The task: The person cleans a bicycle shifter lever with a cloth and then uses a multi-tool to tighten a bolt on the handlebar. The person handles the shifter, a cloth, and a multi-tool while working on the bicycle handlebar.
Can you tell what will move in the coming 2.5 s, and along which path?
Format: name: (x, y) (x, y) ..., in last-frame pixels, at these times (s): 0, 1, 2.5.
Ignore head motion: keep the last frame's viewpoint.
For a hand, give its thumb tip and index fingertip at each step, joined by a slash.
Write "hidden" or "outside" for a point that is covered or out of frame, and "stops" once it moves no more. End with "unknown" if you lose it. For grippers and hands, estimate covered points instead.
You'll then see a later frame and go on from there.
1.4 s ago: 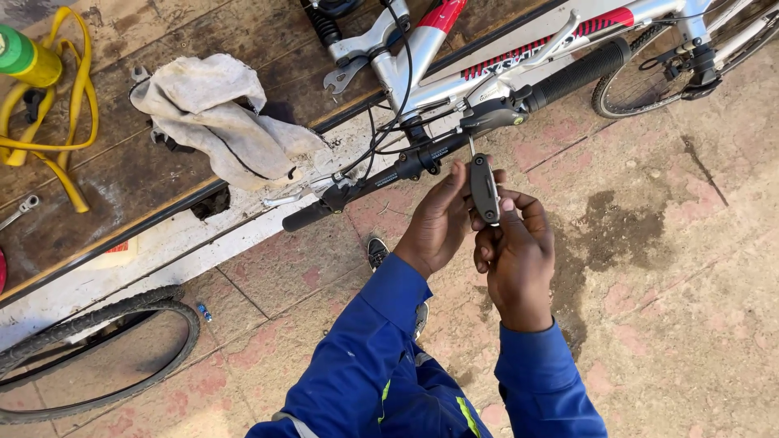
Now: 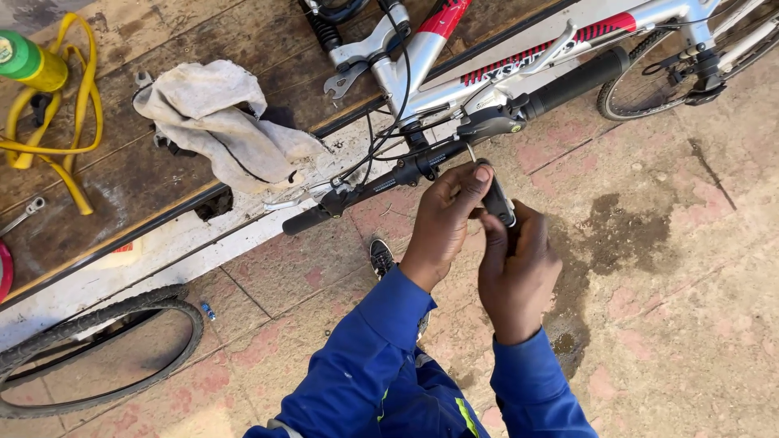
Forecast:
left hand: (491, 171)/(490, 164) (485, 186)/(496, 181) (458, 166)/(483, 155)
right hand: (488, 218)/(511, 207) (520, 207)/(466, 226) (510, 204)/(478, 198)

